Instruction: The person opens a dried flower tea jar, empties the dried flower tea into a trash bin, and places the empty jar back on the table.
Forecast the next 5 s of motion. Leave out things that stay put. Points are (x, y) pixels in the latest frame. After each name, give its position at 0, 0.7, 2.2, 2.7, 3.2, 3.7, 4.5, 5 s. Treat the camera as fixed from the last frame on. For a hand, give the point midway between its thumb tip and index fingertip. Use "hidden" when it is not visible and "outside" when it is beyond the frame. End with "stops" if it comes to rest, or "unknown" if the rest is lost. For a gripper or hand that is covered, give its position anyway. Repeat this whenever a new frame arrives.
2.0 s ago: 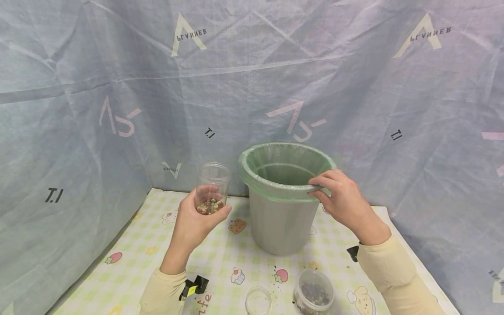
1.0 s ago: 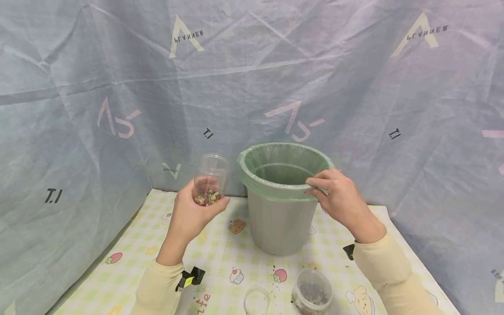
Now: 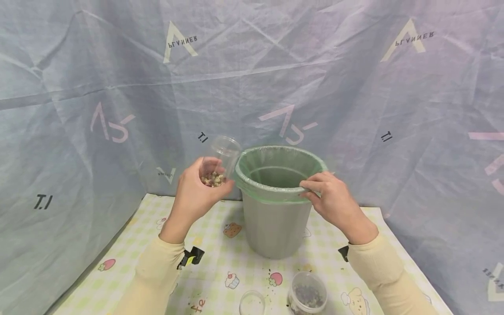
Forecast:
tall clear plastic jar: (220, 162) (229, 141) (251, 130) (251, 131) (253, 133) (256, 137) (256, 143) (257, 145)
left hand: (228, 173) (234, 152) (241, 140) (242, 141) (245, 140) stops

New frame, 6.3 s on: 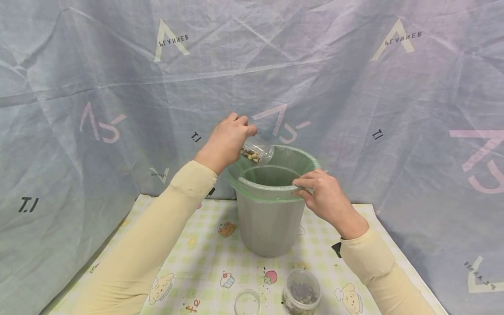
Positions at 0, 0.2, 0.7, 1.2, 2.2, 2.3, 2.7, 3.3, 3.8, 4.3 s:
tall clear plastic jar: (254, 149) (256, 150) (259, 155) (263, 156) (260, 159) (261, 159) (265, 149) (263, 132) (260, 127) (251, 128)
left hand: (247, 138) (248, 139) (254, 142) (262, 145) (258, 148) (258, 147) (255, 143) (248, 139) stops

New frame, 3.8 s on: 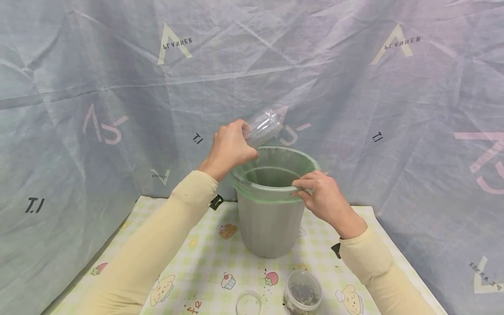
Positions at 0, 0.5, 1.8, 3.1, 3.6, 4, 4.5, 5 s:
tall clear plastic jar: (262, 128) (253, 129) (226, 152) (222, 204) (218, 216) (217, 230) (215, 250) (212, 269)
left hand: (252, 142) (250, 142) (236, 164) (232, 217) (230, 227) (229, 241) (225, 256) (221, 276)

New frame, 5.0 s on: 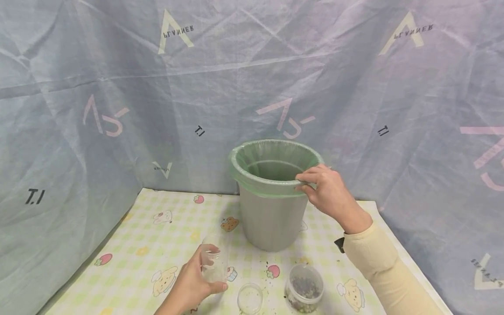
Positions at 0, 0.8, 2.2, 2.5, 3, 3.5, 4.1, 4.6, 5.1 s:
tall clear plastic jar: (214, 263) (213, 272) stops
left hand: (223, 269) (219, 281) (214, 284) (212, 276) (221, 265) (247, 263) (274, 263) (290, 271) (295, 281)
right hand: (298, 185) (298, 184) (297, 184) (296, 186) (299, 189) (309, 192) (320, 201) (327, 212) (330, 220)

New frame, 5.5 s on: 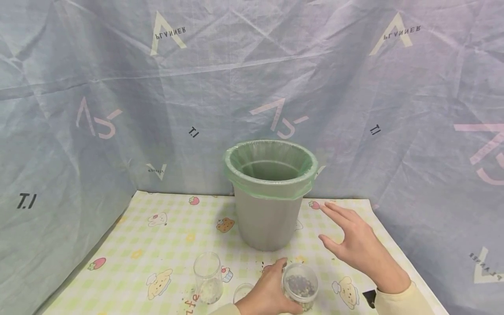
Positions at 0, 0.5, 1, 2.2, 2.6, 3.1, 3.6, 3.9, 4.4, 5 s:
wide clear jar of dried flower tea: (299, 288) (300, 287) (299, 286) (283, 226) (275, 222) (271, 226) (273, 229) stops
translucent screw lid of the wide jar: (301, 282) (302, 281) (301, 280) (289, 220) (286, 216) (282, 221) stops
left hand: (296, 285) (302, 292) (301, 292) (288, 229) (280, 223) (276, 227) (278, 233) stops
right hand: (321, 222) (317, 223) (315, 223) (312, 198) (304, 196) (284, 210) (279, 216) (279, 217) stops

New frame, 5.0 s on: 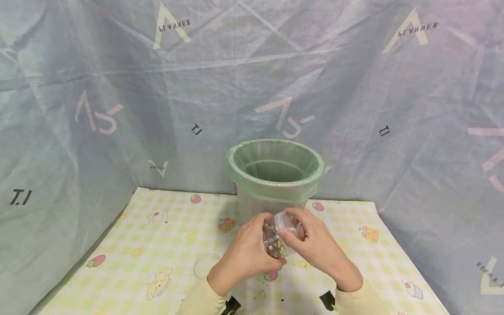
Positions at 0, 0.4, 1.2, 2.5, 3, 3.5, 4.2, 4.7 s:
translucent screw lid of the wide jar: (287, 227) (286, 227) (284, 229) (282, 230) (282, 233) (282, 236) stops
right hand: (282, 223) (280, 225) (279, 226) (275, 227) (274, 229) (276, 234) (278, 245) (282, 250)

